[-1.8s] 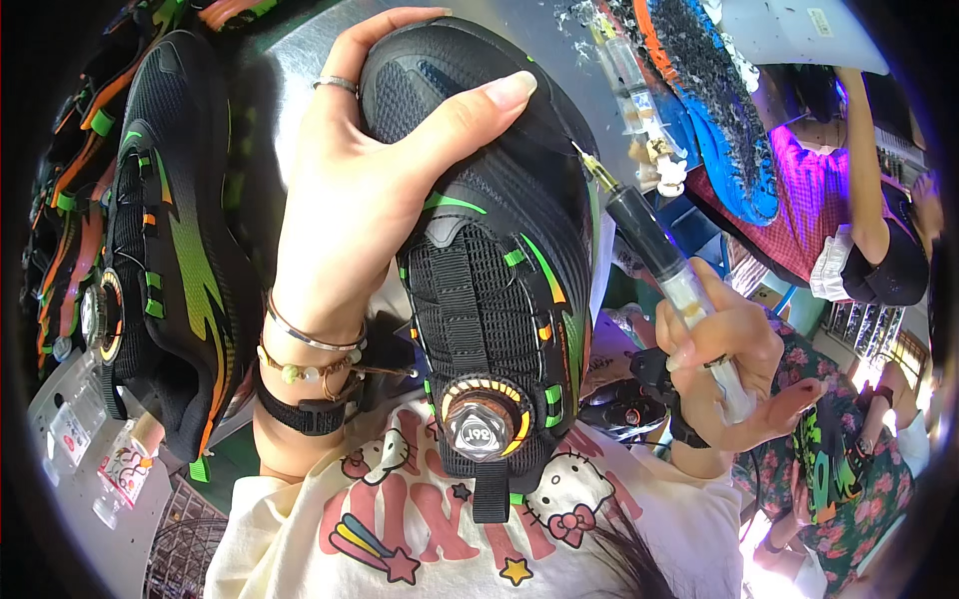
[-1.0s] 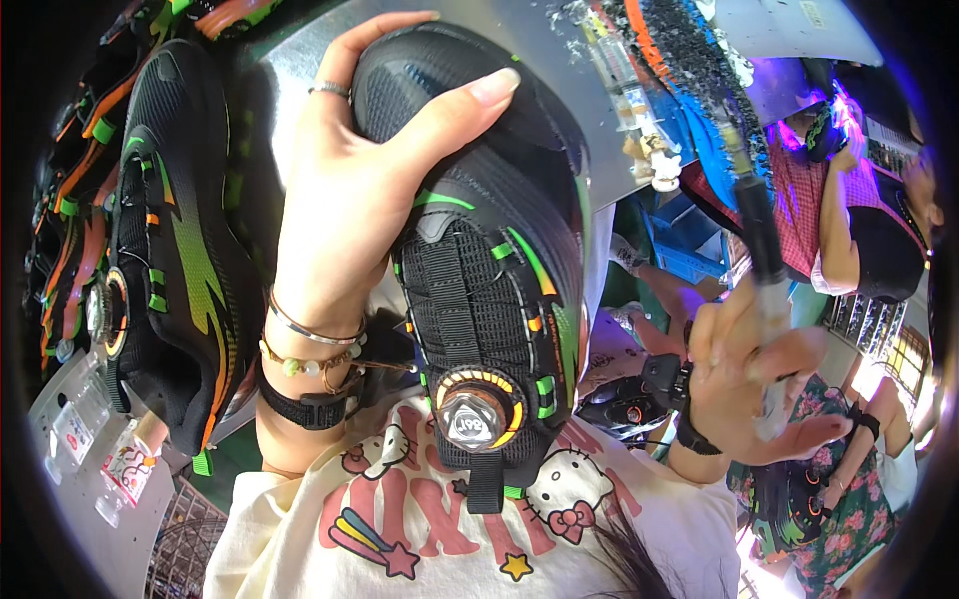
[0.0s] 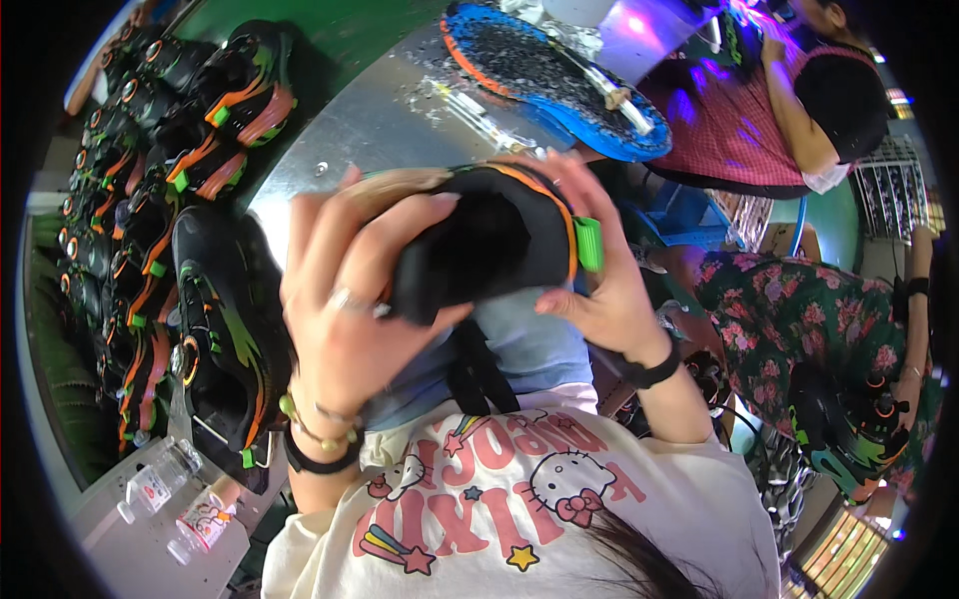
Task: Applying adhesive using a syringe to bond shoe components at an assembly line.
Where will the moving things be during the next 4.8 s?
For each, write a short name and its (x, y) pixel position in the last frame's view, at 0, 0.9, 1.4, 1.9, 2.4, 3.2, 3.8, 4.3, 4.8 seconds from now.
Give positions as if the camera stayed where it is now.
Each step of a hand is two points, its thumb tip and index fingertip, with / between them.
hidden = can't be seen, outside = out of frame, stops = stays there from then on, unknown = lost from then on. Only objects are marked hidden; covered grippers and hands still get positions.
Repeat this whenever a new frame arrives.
black sneaker with green and orange trim: (487, 240) (543, 252) (536, 247) (516, 273) (515, 254) (497, 256) (501, 265) (518, 255) (525, 256)
left hand: (459, 284)/(445, 197) (617, 321)/(656, 364) (623, 313)/(617, 349) (510, 410)/(425, 358) (512, 429)/(454, 392) (545, 324)/(589, 330) (465, 308)/(523, 267) (532, 328)/(567, 338) (599, 335)/(595, 342)
right hand: (522, 310)/(568, 158) (603, 202)/(511, 181) (667, 213)/(605, 148) (673, 284)/(577, 291) (648, 269)/(569, 254) (622, 365)/(548, 289) (620, 351)/(554, 306) (641, 321)/(598, 292) (525, 164)/(497, 139)

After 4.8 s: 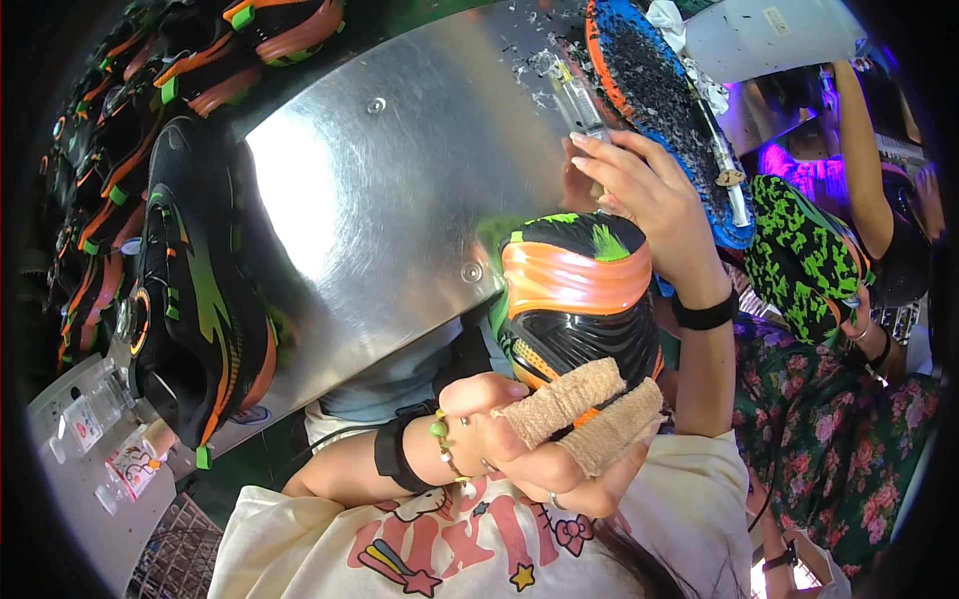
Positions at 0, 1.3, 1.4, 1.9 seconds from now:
black sneaker with green and orange trim: (578, 311) (596, 310) stops
clear adhesive syringe with yellow needle: (581, 114) (752, 286) (750, 287) (774, 284)
left hand: (625, 418)/(627, 432) (624, 374)/(664, 400) (626, 374)/(665, 399) (659, 362)/(673, 406)
right hand: (597, 198)/(582, 162) (816, 320)/(733, 322) (812, 324)/(733, 327) (872, 362)/(823, 397)

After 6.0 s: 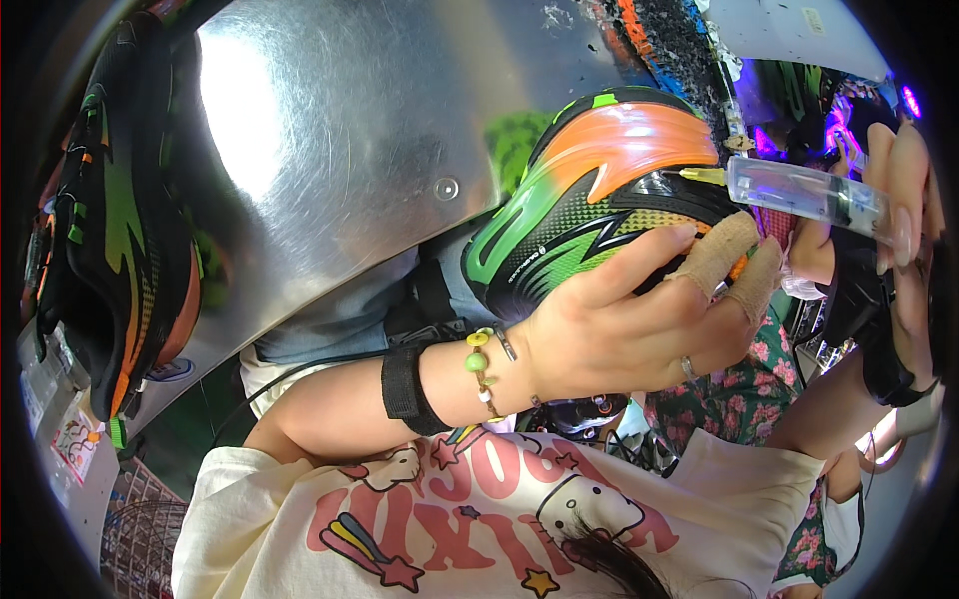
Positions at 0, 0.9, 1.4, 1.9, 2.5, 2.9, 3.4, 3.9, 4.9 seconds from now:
black sneaker with green and orange trim: (607, 207) (607, 224) (581, 222) (590, 221) (587, 251) (497, 209) (489, 260) (471, 252) (452, 259)
clear adhesive syringe with yellow needle: (817, 198) (864, 151) (385, 59) (296, 85) (772, 163) (794, 301) (753, 189) (749, 197) (674, 290)
left hand: (715, 298)/(745, 271) (697, 324)/(732, 300) (691, 323)/(726, 295) (702, 335)/(737, 300) (628, 419)/(647, 403) (586, 367)/(697, 402) (531, 343)/(599, 341) (561, 371)/(589, 365) (564, 386)/(587, 376)

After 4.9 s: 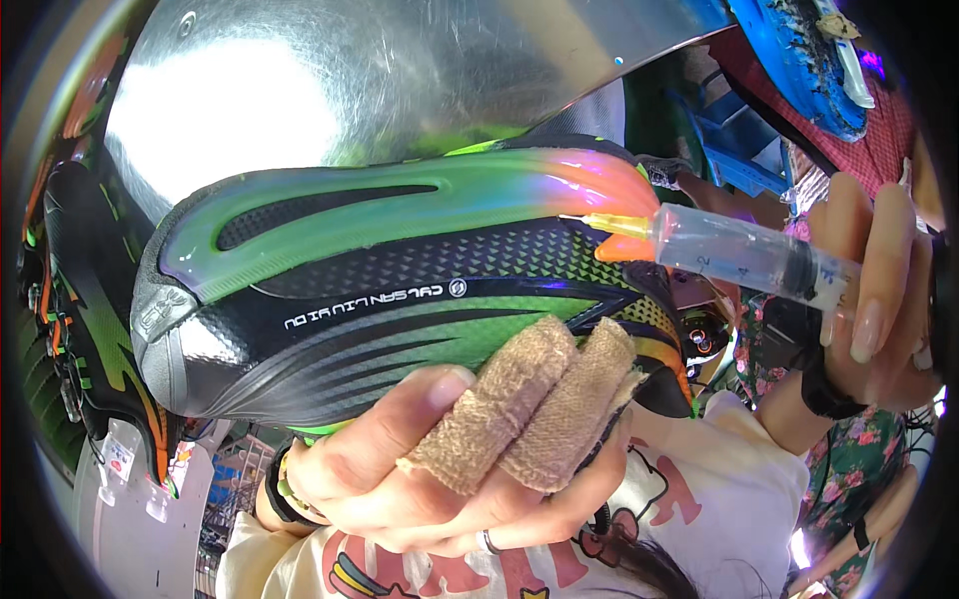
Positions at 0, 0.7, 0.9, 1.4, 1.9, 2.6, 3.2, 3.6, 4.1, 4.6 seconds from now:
black sneaker with green and orange trim: (405, 285) (409, 278) (403, 281) (405, 277) (405, 267) (282, 34) (308, 19) stops
black sneaker with green and orange trim: (102, 322) (102, 322) (102, 322) (102, 322) (102, 322) (102, 322) (102, 322) (158, 510) (594, 417) (480, 356)
clear adhesive syringe with yellow needle: (764, 262) (785, 279) (887, 208) (641, 80) (766, 63) outside outside stops
left hand: (593, 435)/(624, 427) (584, 421)/(614, 413) (592, 420)/(618, 415) (583, 410)/(616, 420) (567, 414)/(609, 409) unknown

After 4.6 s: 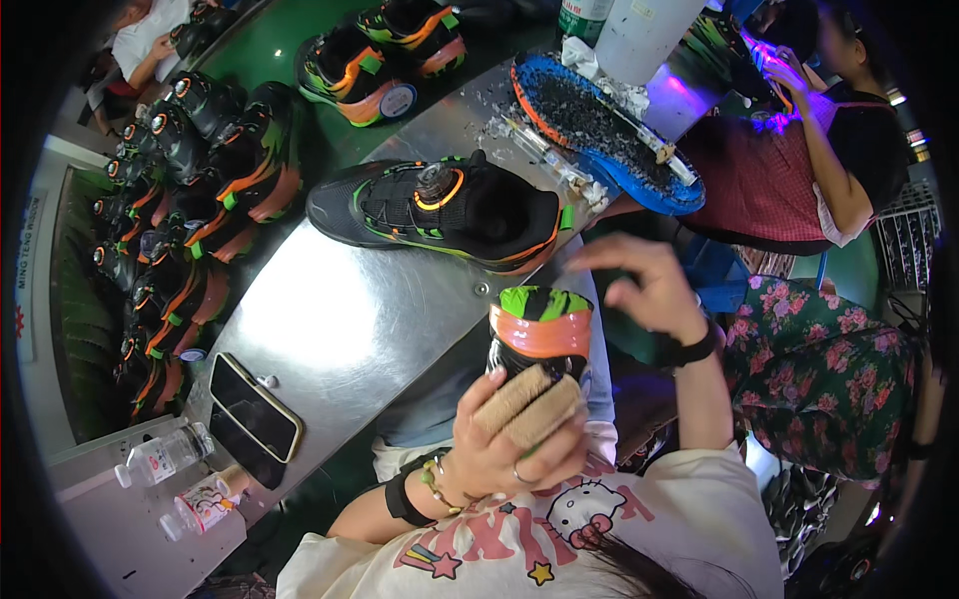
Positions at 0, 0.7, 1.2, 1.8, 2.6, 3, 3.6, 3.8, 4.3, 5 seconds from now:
black sneaker with green and orange trim: (539, 352) (558, 311) (570, 309) (563, 309) (562, 304) (565, 301) (561, 316) (554, 319) (564, 311) (609, 338)
clear adhesive syringe with yellow needle: (551, 157) (599, 162) (695, 233) (724, 312) (711, 318) (705, 320) (701, 335) (694, 338) (686, 336) (691, 269)
left hand: (579, 432)/(588, 424) (617, 390)/(618, 386) (621, 377)/(632, 371) (608, 363)/(635, 368) (621, 353)/(631, 361) (611, 363)/(608, 372) (584, 413)/(580, 380) (568, 418)/(573, 393) (603, 394)/(581, 369) (648, 422)/(655, 420)
right hand: (600, 294)/(585, 256) (637, 199)/(614, 204) (793, 211)/(742, 260) (856, 227)/(787, 371) (840, 252)/(771, 371) (815, 282)/(771, 361) (794, 306)/(772, 359) (780, 315)/(766, 362) (751, 327)/(739, 365) (764, 371)/(681, 346)

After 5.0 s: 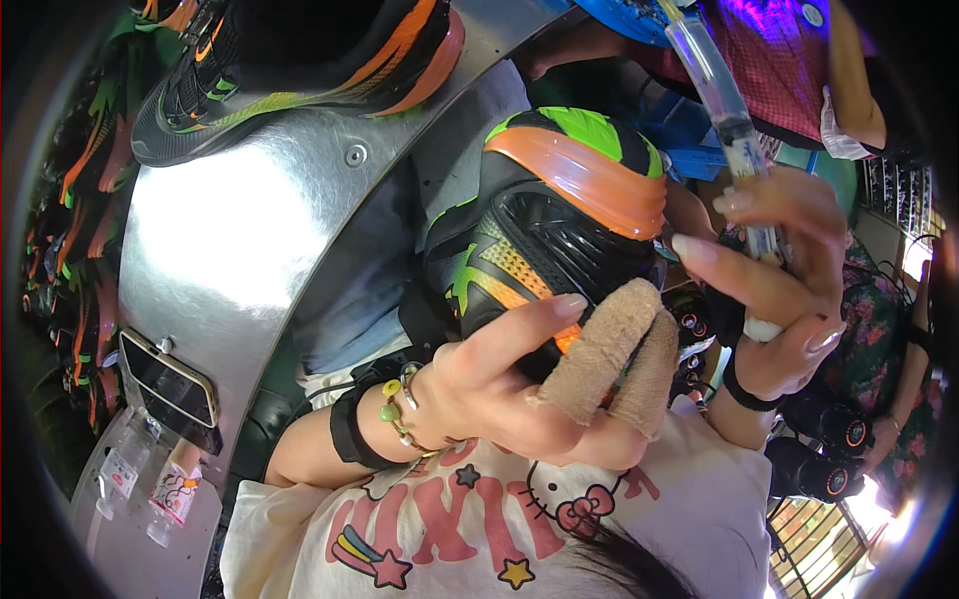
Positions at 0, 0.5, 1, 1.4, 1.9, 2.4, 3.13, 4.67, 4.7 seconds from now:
black sneaker with green and orange trim: (557, 240) (555, 244) (547, 257) (542, 240) (551, 144) (475, 439) (239, 397) (239, 391) (247, 390)
clear adhesive syringe with yellow needle: (731, 127) (733, 99) (781, 111) (706, 52) outside outside hidden hidden hidden
left hand: (624, 369)/(636, 371) (629, 365)/(654, 367) (644, 369)/(668, 360) (602, 353)/(674, 361) (539, 262)/(529, 164) (486, 527)/(490, 530) (366, 520)/(356, 542) unknown
right hand: (832, 360)/(685, 254) (746, 376)/(669, 229) (789, 363)/(713, 212) (796, 224)/(706, 160) (651, 63)/(588, 43) (718, 6)/(597, 18) (651, 51)/outside (366, 452)/(372, 487) (361, 452)/(363, 494)

